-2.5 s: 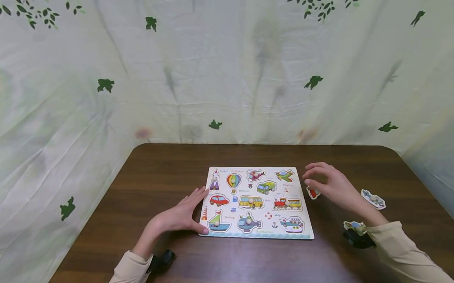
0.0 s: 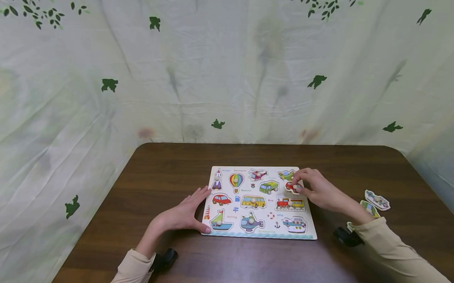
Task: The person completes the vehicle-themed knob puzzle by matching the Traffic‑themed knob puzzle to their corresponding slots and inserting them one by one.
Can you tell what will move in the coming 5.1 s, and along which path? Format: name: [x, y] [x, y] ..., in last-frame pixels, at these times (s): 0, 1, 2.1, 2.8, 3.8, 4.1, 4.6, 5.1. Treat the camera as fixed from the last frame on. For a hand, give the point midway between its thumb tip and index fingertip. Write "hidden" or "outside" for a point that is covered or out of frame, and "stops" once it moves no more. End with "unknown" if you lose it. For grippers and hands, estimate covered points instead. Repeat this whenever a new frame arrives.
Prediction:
red car puzzle piece: [293, 187] [264, 190] [232, 196] [221, 198] stops
right hand: [288, 189] [259, 192] [226, 197] [215, 198] [216, 197] [224, 196] [242, 196] [266, 199]

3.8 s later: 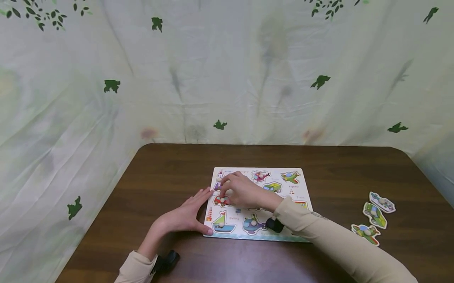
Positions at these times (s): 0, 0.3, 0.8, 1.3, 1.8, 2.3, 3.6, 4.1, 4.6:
green and yellow airplane puzzle piece: [366, 233] [366, 233] [366, 233] [366, 233] [366, 233] [366, 233] [366, 233] [368, 233] [359, 225]
right hand: [218, 199] [226, 197] [244, 197] [268, 201] [297, 206] [323, 210] [357, 234] [360, 235] [351, 228]

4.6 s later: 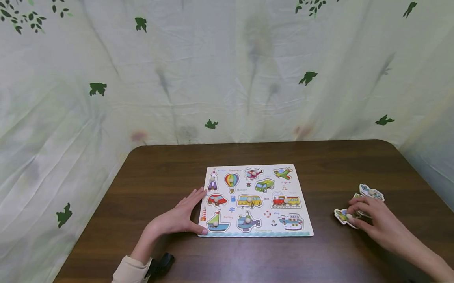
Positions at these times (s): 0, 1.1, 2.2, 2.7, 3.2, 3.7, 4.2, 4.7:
green and yellow airplane puzzle piece: [347, 218] [314, 192] [288, 172] [284, 173] stops
right hand: [342, 221] [308, 194] [286, 174] [279, 173] [275, 174] [276, 174] [285, 170] [310, 172]

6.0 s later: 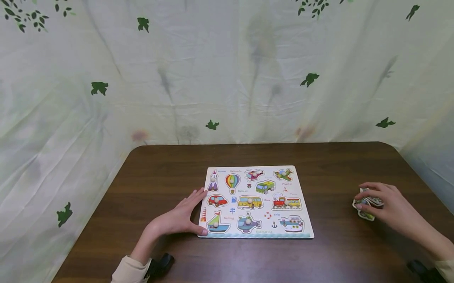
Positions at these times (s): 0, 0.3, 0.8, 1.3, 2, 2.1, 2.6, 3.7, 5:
green truck puzzle piece: [364, 209] [364, 209] [366, 209] [368, 207] [345, 202] [342, 200] [327, 197] [303, 189] [276, 186]
right hand: [351, 206] [354, 210] [357, 210] [360, 210] [339, 203] [335, 202] [321, 199] [296, 190] [271, 186]

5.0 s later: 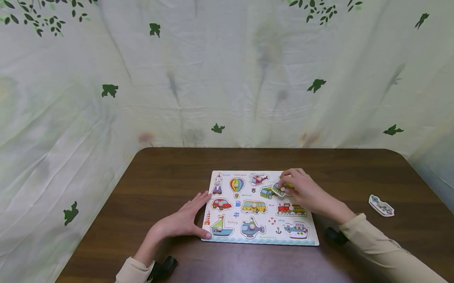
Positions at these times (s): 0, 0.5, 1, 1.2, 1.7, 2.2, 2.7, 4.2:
green truck puzzle piece: [281, 191] [274, 190] [269, 191] stops
right hand: [276, 191] [269, 191] [264, 192] [263, 192] [263, 194] [262, 193] [264, 190] [319, 191]

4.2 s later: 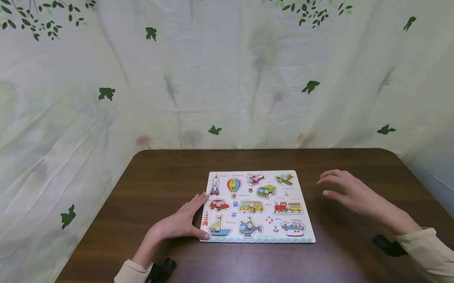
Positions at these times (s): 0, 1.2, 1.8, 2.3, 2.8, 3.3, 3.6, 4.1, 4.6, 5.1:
white and blue ship puzzle piece: [375, 203] [375, 203] [375, 204] [375, 204] [376, 204] [373, 202] [365, 198] [351, 194] [339, 195] [330, 200]
right hand: [314, 191] [364, 197] [371, 204] [366, 205] [367, 205] [366, 203] [359, 198] [345, 195] [334, 197] [327, 202]

